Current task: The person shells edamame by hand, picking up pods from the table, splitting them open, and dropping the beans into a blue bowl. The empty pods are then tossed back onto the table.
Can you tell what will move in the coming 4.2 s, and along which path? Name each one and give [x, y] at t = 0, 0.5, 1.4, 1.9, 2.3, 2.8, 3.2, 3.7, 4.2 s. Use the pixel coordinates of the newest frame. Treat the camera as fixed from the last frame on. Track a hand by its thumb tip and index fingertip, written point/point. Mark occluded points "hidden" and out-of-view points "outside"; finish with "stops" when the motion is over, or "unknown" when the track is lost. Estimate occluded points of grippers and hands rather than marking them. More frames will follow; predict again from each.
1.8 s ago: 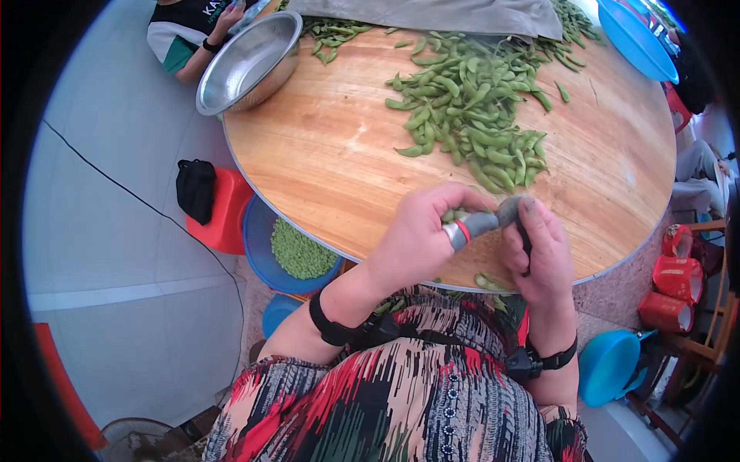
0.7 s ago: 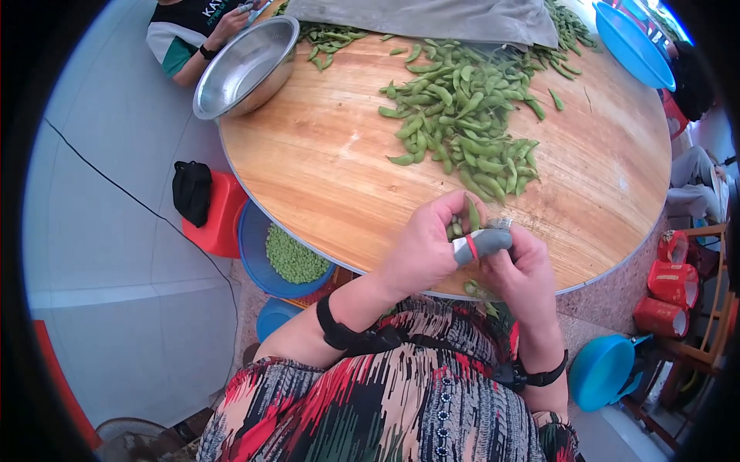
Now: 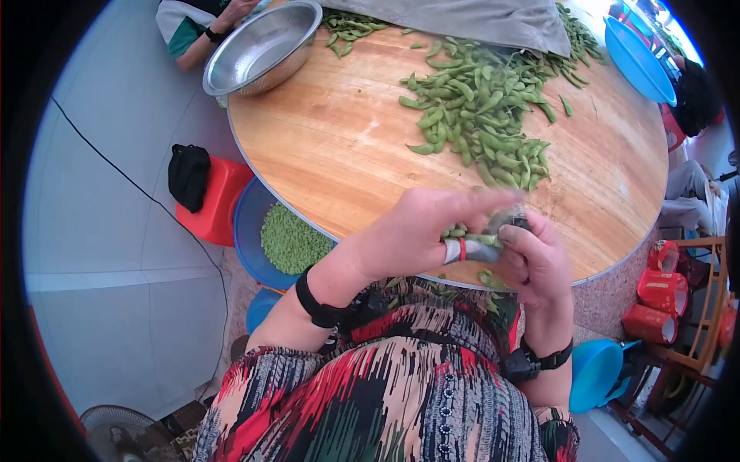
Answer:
small black-handled knife: [518, 226] [480, 245] [519, 216] [521, 222] [523, 227] [528, 219] [532, 212] [532, 222] [531, 232]
green edamame pod: [486, 239] [441, 282] hidden hidden hidden hidden hidden hidden hidden
green edamame pod: hidden [473, 199] [487, 210] [511, 207] [498, 207] [492, 274] hidden hidden hidden
green edamame pod: hidden hidden hidden hidden hidden [483, 195] [482, 211] [490, 216] [498, 201]
left hand: [486, 247]/[513, 199] [420, 223]/[428, 203] [467, 204]/[475, 188] [490, 199]/[494, 191] [510, 224]/[512, 214] [464, 266]/[489, 264] [480, 226]/[488, 203] [496, 215]/[497, 212] [507, 219]/[498, 198]
right hand: [504, 230]/[500, 232] [471, 251]/[463, 254] [493, 208]/[490, 216] [509, 216]/[500, 226] [506, 219]/[499, 223] [500, 207]/[510, 198] [510, 213]/[504, 217] [506, 232]/[497, 241] [515, 220]/[511, 223]

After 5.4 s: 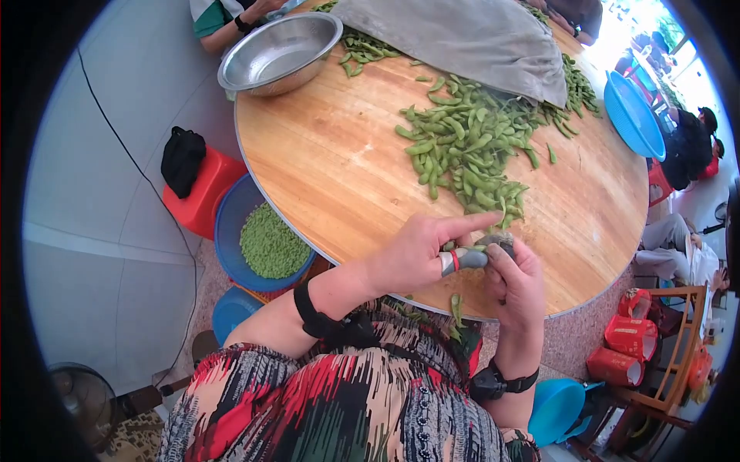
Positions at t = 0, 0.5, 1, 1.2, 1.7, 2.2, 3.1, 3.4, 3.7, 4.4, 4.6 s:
small black-handled knife: [506, 249] [503, 246] [487, 276] [449, 242] [501, 269] [502, 280] [470, 247] [468, 217] [449, 239] [453, 216] [457, 227]
green edamame pod: [476, 247] [464, 265] [432, 339] hidden hidden hidden hidden hidden hidden hidden hidden
green edamame pod: hidden hidden [438, 235] [436, 236] [464, 229] [495, 236] [435, 221] [438, 230] [422, 249] [386, 187] [397, 188]
left hand: [474, 257]/[496, 219] [464, 238]/[470, 236] [402, 207]/[403, 204] [403, 210]/[406, 208] [472, 249]/[477, 241] [491, 244]/[496, 237] [435, 235]/[447, 217] [428, 232]/[437, 194] [418, 240]/[425, 179] [394, 199]/[402, 187] [396, 195]/[403, 183]
right hand: [493, 244]/[488, 247] [490, 242]/[487, 245] [463, 284]/[471, 275] [431, 250]/[455, 242] [503, 244]/[489, 249] [499, 254]/[481, 251] [454, 241]/[447, 251] [454, 215]/[445, 220] [428, 234]/[427, 235] [426, 206]/[429, 209] [433, 197]/[448, 192]

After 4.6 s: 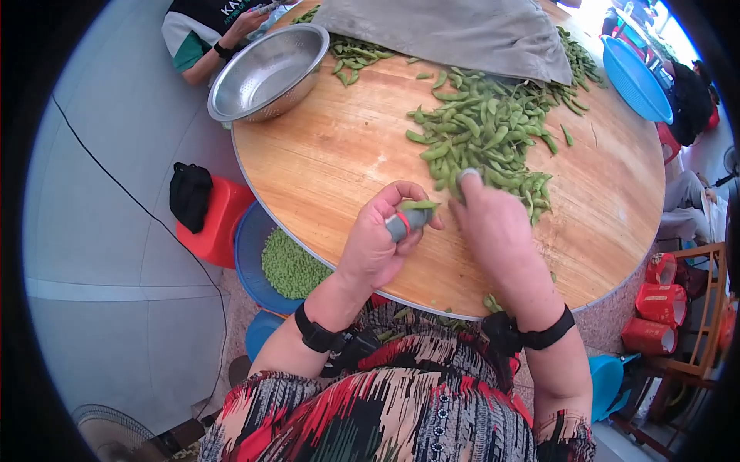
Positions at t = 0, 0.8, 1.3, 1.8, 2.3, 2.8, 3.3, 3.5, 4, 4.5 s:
small black-handled knife: [489, 236] [509, 278] [506, 293] [514, 252] [508, 218] [507, 233] [506, 249] [499, 275] [510, 278] [546, 236]
green edamame pod: hidden [492, 249] [490, 276] [479, 222] [462, 213] [470, 299] hidden hidden hidden hidden
green edamame pod: hidden hidden hidden hidden hidden [478, 202] [481, 244] [484, 243] [495, 256] [499, 277]
left hand: [420, 212]/[425, 196] [476, 232]/[487, 227] [496, 258]/[493, 260] [494, 234]/[490, 226] [452, 215]/[466, 193] [447, 268]/[468, 252] [482, 232]/[482, 223] [484, 232]/[482, 227] [497, 248]/[495, 248] [489, 248]/[497, 236]
right hand: [457, 203]/[472, 196] [504, 254]/[497, 266] [502, 271]/[489, 280] [503, 238]/[505, 249] [483, 218]/[489, 219] [478, 213]/[493, 212] [494, 244]/[490, 263] [495, 253]/[490, 276] [505, 253]/[500, 262] [529, 226]/[537, 225]

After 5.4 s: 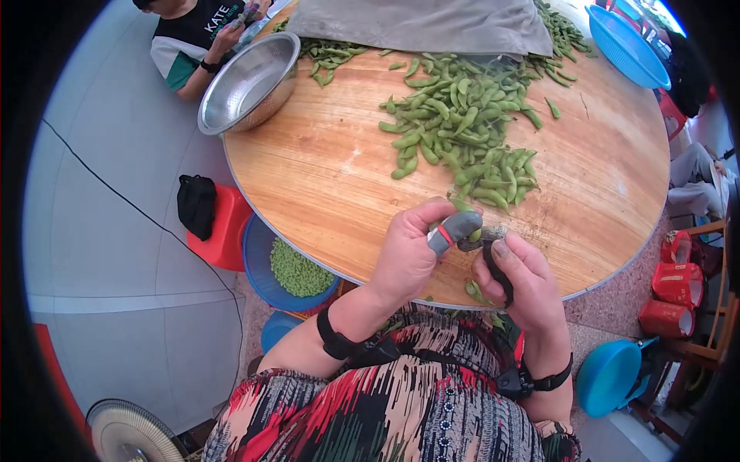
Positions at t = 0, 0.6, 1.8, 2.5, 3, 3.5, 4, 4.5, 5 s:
small black-handled knife: [496, 269] [503, 258] [467, 252] [506, 205] [511, 268] [504, 274] [499, 275] [510, 253] [519, 233]
green edamame pod: [469, 224] [463, 226] [436, 286] hidden hidden hidden hidden hidden hidden
green edamame pod: hidden hidden hidden [470, 190] [491, 234] [488, 235] [481, 250] [485, 240] [491, 226]
left hand: [465, 225]/[471, 215] [482, 248]/[477, 236] [404, 242]/[414, 218] [278, 220]/[275, 196] [484, 227]/[482, 225] [483, 239]/[490, 240] [475, 224]/[489, 229] [484, 254]/[491, 238] [486, 252]/[499, 209]
right hand: [496, 241]/[486, 264] [482, 249]/[478, 259] [439, 270]/[434, 262] [477, 203]/[492, 201] [511, 241]/[490, 247] [502, 248]/[488, 251] [499, 249]/[481, 253] [501, 250]/[490, 251] [500, 227]/[497, 231]

